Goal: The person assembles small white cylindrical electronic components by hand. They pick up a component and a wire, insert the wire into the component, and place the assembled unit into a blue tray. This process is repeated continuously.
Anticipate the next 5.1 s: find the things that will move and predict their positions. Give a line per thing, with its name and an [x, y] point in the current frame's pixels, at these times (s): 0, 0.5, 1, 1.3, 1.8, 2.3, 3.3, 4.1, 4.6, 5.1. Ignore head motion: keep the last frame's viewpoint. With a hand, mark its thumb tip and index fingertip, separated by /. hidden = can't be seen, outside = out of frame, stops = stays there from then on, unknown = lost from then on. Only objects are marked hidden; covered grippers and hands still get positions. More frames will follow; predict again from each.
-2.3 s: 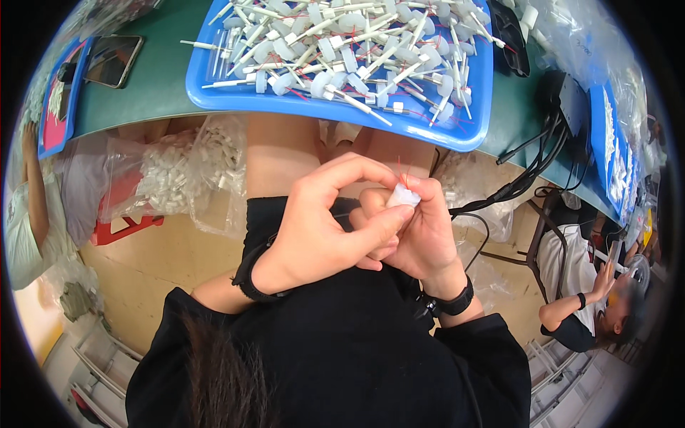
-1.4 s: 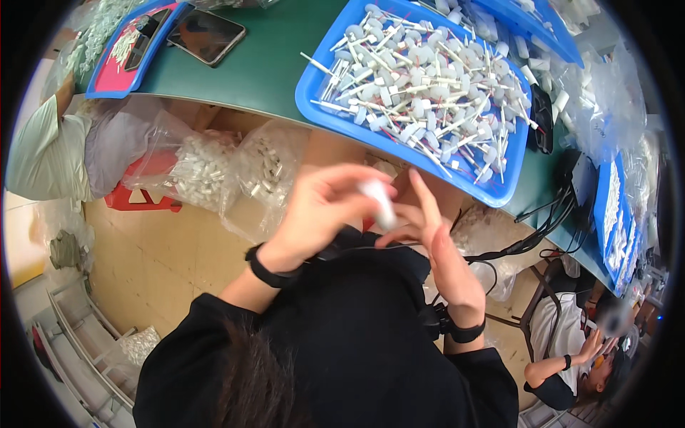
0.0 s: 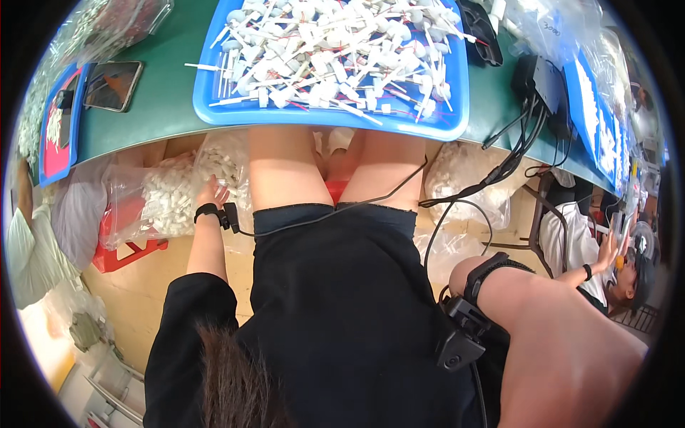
white stem with translucent cap and red wires: hidden hidden hidden hidden hidden hidden [380, 97] [290, 149] [349, 83] [445, 148]
left hand: [214, 174]/[214, 177] [226, 178]/[224, 176] [236, 177]/[236, 186] [241, 172]/[234, 182] [209, 167]/[206, 170] [331, 178]/[341, 167] [344, 94]/[368, 85] [272, 158]/[277, 110] [341, 105]/[325, 64] [427, 167]/[425, 114]
right hand: [578, 427]/[571, 418] [582, 235]/[518, 230] [362, 25]/[380, 22] [352, 55]/[364, 39] [423, 15]/[438, 1] [474, 89]/[485, 65] [403, 111]/[431, 84] [499, 16]/[510, 22] [498, 15]/[505, 10] [499, 219]/[521, 182]

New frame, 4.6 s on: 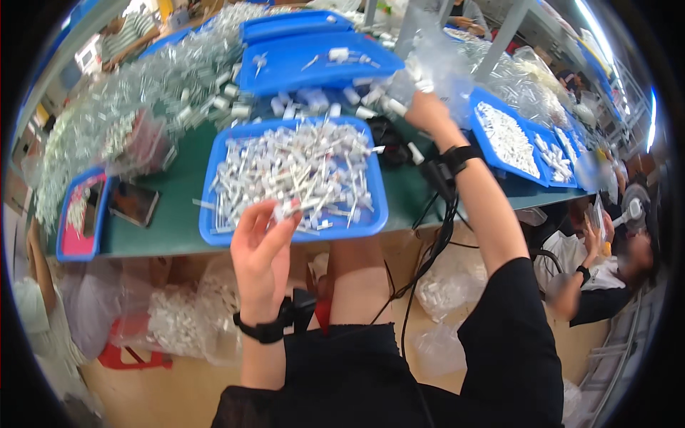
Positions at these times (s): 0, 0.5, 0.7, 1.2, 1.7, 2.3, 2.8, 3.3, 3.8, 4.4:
white stem with translucent cap and red wires: [289, 210] [351, 234] [339, 247] [328, 244] [316, 254] [331, 252] [315, 264] [335, 271] [323, 270] [306, 276]
clear tube with white filling: [407, 108] [407, 108] [407, 108] [410, 134] [412, 128] [380, 255] [384, 267] [389, 279] [377, 288] [349, 272]
left hand: [286, 224]/[274, 200] [343, 249]/[333, 217] [331, 262]/[322, 232] [319, 260]/[307, 236] [306, 265]/[295, 247] [319, 260]/[312, 245] [306, 273]/[294, 257] [328, 283]/[313, 261] [321, 280]/[310, 257] [305, 284]/[307, 267]
right hand: [410, 112]/[416, 104] [420, 270]/[422, 235] [431, 248]/[437, 218] [410, 142]/[422, 135] [421, 133]/[426, 129] [391, 272]/[384, 236] [392, 274]/[379, 245] [396, 282]/[383, 270] [367, 297]/[380, 270] [346, 281]/[349, 264]

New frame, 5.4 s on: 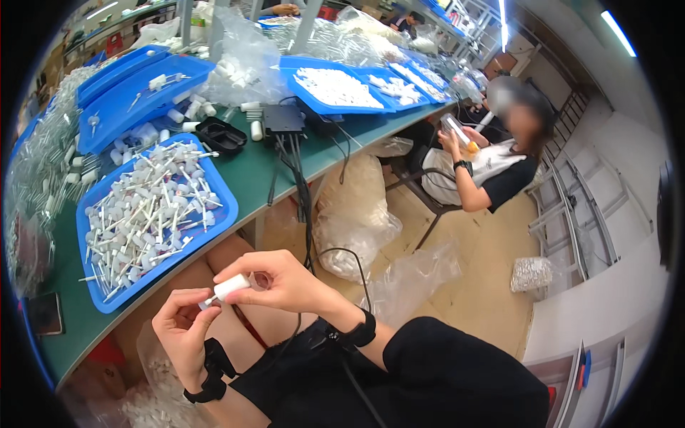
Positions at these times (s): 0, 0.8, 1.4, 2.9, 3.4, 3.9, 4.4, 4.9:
white stem with translucent cap and red wires: [210, 302] [221, 286] [227, 283] [188, 298] [202, 310] [196, 296] [178, 282] [176, 312]
clear tube with white filling: [233, 287] [242, 277] [245, 275] [203, 284] [221, 297] [210, 294] [196, 271] [192, 300]
left hand: [217, 308]/[205, 292] [230, 293]/[220, 272] [236, 288]/[228, 267] [195, 300]/[186, 285] [214, 317]/[195, 309] [203, 308]/[188, 301] [187, 296]/[171, 284] [183, 318]/[171, 315]
right hand: [232, 296]/[226, 281] [253, 284]/[240, 264] [261, 277]/[246, 259] [205, 305]/[198, 268] [216, 320]/[197, 275] [201, 304]/[203, 285] [187, 278]/[190, 268] [188, 312]/[187, 297]

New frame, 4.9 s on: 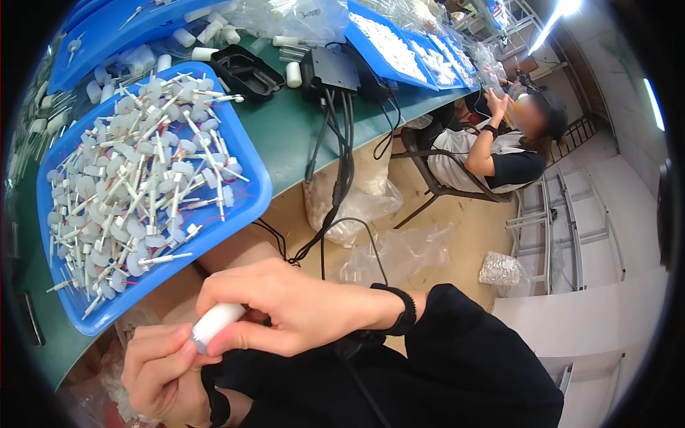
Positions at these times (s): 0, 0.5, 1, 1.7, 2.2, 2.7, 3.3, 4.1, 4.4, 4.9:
white stem with translucent cap and red wires: [199, 340] [220, 337] [174, 349] [167, 287] [207, 247] [218, 284] [239, 288] [263, 291] [261, 298] [258, 309]
clear tube with white filling: [218, 322] [239, 324] [188, 323] [186, 263] [228, 225] [242, 264] [249, 293] [268, 305] [261, 304] [259, 311]
left hand: [205, 342]/[191, 345] [224, 336]/[205, 338] [185, 351]/[167, 352] [188, 307]/[158, 290] [204, 262]/[193, 251] [231, 296]/[201, 285] [223, 311]/[219, 298] [173, 356]/[122, 337] unknown
right hand: [220, 344]/[213, 319] [250, 348]/[243, 319] [203, 343]/[176, 292] [187, 247]/[176, 88] [233, 245]/[207, 201] [241, 284]/[228, 245] [247, 302]/[228, 279] [255, 279]/[290, 314] [251, 277]/[283, 318] [231, 281]/[274, 328]

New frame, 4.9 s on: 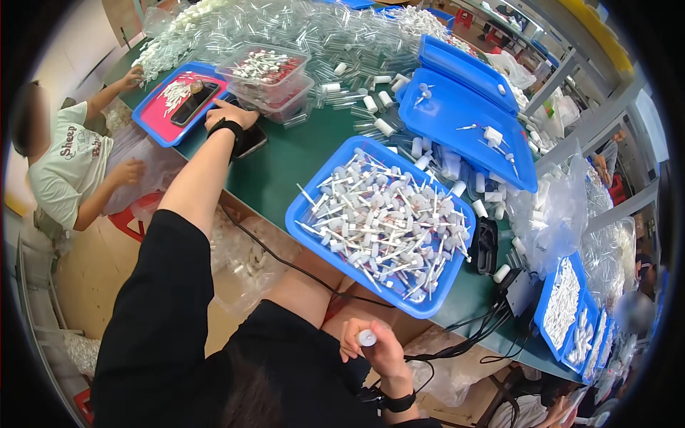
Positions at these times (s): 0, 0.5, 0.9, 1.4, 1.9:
white stem with translucent cap and red wires: [367, 338] [374, 335] [388, 317] [392, 299] [396, 273]
clear tube with white filling: [366, 339] [373, 336] [385, 318] [397, 279] [388, 279]
left hand: [257, 113]/[212, 98] [252, 109]/[222, 92] [242, 153]/[220, 133] [354, 265]/[360, 242] [362, 296]/[375, 245]
right hand: [380, 319]/[355, 351] [385, 320]/[364, 345] [401, 305]/[372, 328] [417, 261]/[392, 296] [410, 250]/[376, 291]

